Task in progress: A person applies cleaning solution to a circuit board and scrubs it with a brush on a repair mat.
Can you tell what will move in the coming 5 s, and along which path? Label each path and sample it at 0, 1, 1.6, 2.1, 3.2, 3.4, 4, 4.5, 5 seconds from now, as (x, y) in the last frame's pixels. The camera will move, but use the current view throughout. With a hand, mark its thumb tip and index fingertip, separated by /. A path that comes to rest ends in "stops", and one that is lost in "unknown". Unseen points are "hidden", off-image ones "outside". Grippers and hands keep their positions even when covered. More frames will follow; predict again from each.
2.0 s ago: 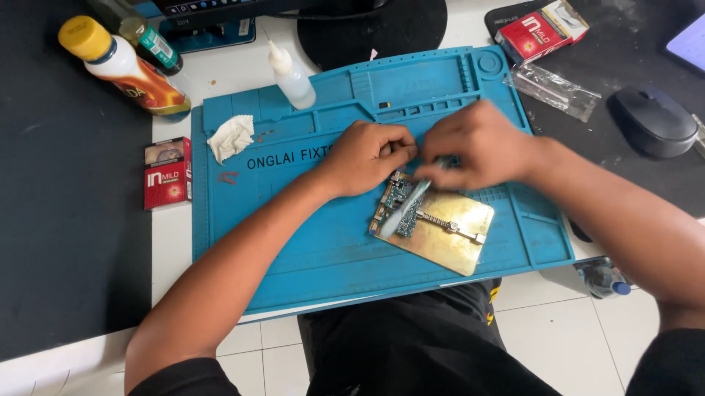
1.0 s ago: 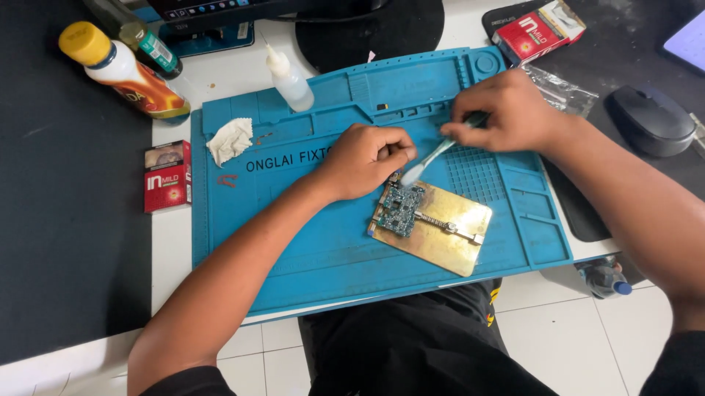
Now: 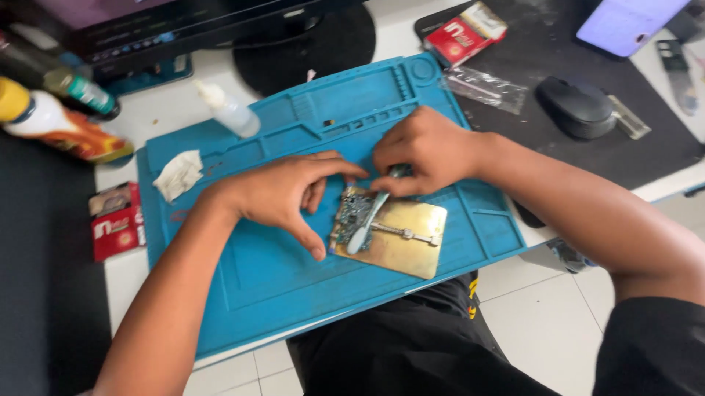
pale blue-green toothbrush: (380, 200) (395, 160) (382, 202) (394, 167) (395, 177) (386, 197) (396, 155) (384, 181) (373, 204)
left hand: (322, 257)/(356, 178) (334, 266)/(357, 201) (334, 265)/(360, 198) (336, 264)/(359, 199) (333, 264)/(356, 197) (332, 265)/(358, 199) (333, 265)/(355, 200) (331, 266)/(358, 199) (331, 266)/(358, 193)
right hand: (371, 190)/(392, 178) (392, 144)/(406, 139) (371, 189)/(383, 184) (388, 144)/(421, 143) (388, 153)/(411, 150) (379, 172)/(407, 170) (394, 132)/(419, 131) (380, 156)/(406, 155) (364, 186)/(384, 178)

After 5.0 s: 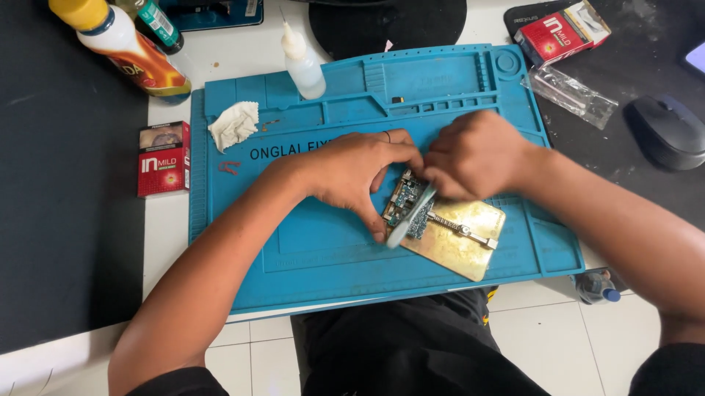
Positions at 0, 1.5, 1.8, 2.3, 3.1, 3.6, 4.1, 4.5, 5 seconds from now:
pale blue-green toothbrush: (427, 194) (425, 195) (436, 176) (427, 192) (428, 192) (444, 160) (454, 150) (452, 151) (419, 187)
left hand: (379, 248)/(419, 179) (380, 248)/(418, 179) (380, 247)/(421, 178) (386, 243)/(421, 165) (389, 240)/(422, 166) (383, 244)/(417, 177) (385, 244)/(416, 173) (388, 245)/(418, 173) (377, 246)/(411, 181)
right hand: (424, 174)/(442, 169) (422, 174)/(444, 171) (440, 151)/(470, 156) (425, 171)/(453, 172) (425, 172)/(453, 169) (452, 139)/(480, 139) (462, 130)/(486, 131) (459, 131)/(477, 132) (417, 166)/(435, 161)

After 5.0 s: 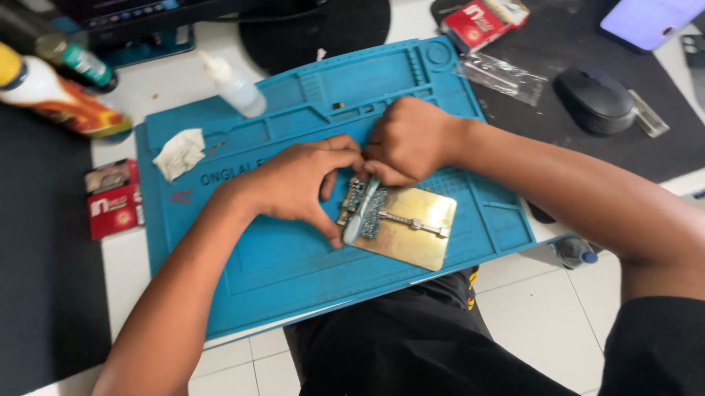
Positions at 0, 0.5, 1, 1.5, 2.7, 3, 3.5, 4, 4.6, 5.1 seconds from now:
pale blue-green toothbrush: (371, 188) (384, 148) (382, 167) (377, 191) (381, 193) (387, 169) (389, 183) (400, 139) (391, 190) (406, 151)
right hand: (364, 168)/(385, 160) (379, 127)/(407, 125) (380, 143)/(408, 141) (367, 166)/(389, 163) (374, 171)/(394, 160) (382, 146)/(413, 144) (385, 168)/(408, 157) (398, 118)/(425, 119) (383, 177)/(406, 164) (403, 134)/(428, 125)

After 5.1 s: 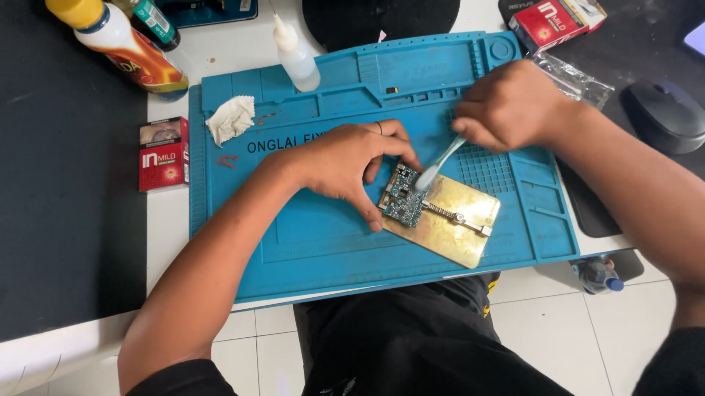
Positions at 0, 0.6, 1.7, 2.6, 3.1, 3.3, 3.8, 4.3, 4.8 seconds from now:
pale blue-green toothbrush: (455, 144) (439, 179) (442, 164) (454, 143) (432, 181) (452, 142) (453, 146) (430, 188) (438, 174)
right hand: (455, 125)/(481, 119) (437, 164)/(454, 153) (439, 149)/(453, 138) (454, 130)/(467, 118) (431, 167)/(446, 155) (453, 129)/(469, 120) (453, 135)/(473, 126) (424, 175)/(444, 166) (431, 158)/(447, 154)

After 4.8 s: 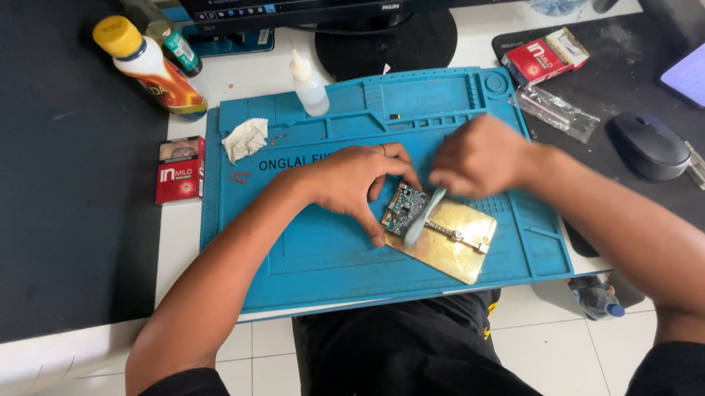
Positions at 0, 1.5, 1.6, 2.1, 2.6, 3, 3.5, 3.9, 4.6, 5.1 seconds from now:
pale blue-green toothbrush: (437, 195) (432, 204) (437, 192) (451, 166) (443, 174) (440, 179) (422, 207) (418, 208) (417, 206) (423, 203)
right hand: (431, 179)/(445, 176) (427, 191)/(445, 184) (432, 178)/(447, 173) (449, 153)/(466, 148) (443, 159)/(453, 152) (438, 161)/(449, 158) (419, 195)/(435, 185) (415, 193)/(436, 183) (416, 191)/(434, 181) (425, 199)/(439, 175)

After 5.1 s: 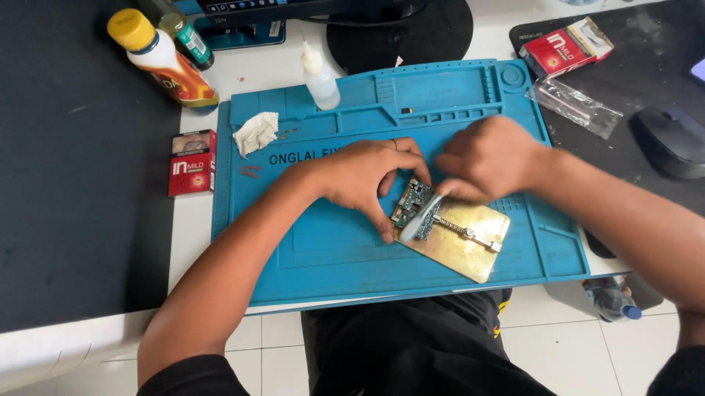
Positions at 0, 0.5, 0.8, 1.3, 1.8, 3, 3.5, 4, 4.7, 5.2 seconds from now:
pale blue-green toothbrush: (435, 198) (450, 165) (433, 196) (456, 158) (445, 172) (430, 199) (442, 171) (440, 158) (454, 149) (438, 172)
left hand: (395, 242)/(430, 183) (395, 242)/(428, 183) (394, 244)/(427, 183) (393, 245)/(429, 176) (394, 245)/(432, 174) (394, 242)/(430, 180) (386, 243)/(418, 163) unknown
right hand: (437, 195)/(451, 170) (461, 162)/(474, 139) (437, 192)/(450, 171) (460, 153)/(485, 140) (445, 173)/(473, 153) (431, 195)/(457, 174) (442, 168)/(472, 154) (442, 160)/(472, 149) (452, 149)/(486, 139) (445, 172)/(476, 156)

